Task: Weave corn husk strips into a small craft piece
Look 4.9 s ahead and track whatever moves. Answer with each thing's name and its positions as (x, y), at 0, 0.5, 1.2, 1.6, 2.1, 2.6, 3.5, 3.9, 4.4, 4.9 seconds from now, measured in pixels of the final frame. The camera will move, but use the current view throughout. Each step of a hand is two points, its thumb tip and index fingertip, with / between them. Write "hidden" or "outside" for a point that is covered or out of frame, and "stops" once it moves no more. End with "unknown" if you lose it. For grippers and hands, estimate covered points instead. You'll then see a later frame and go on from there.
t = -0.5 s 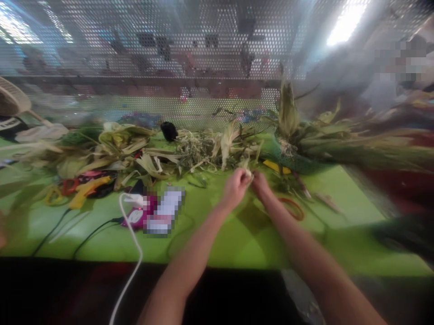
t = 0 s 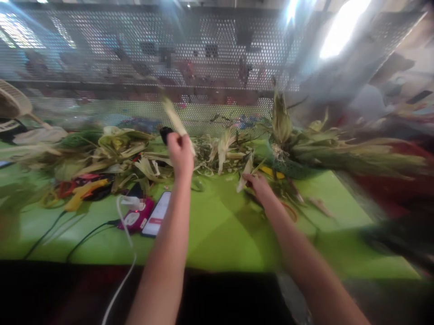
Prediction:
narrow corn husk strip: (246, 172) (244, 164) (241, 180) (225, 174) (224, 172) (225, 173) (219, 178) (234, 177) (247, 174) (249, 177)
left hand: (187, 139)/(183, 140) (247, 186)/(249, 178) (245, 191)/(246, 187) (225, 169)/(227, 168) (226, 171)/(231, 166) (230, 174)/(231, 171) (219, 165)/(221, 170) (235, 180)/(235, 181) (240, 179)/(239, 189) (241, 183)/(238, 190)
right hand: (243, 174)/(247, 178) (238, 176)/(240, 177) (234, 181)/(238, 180) (237, 175)/(236, 178) (232, 181)/(232, 182) (234, 179)/(234, 181) (223, 202)/(229, 199) (233, 181)/(232, 175) (250, 169)/(252, 172) (259, 164)/(259, 171)

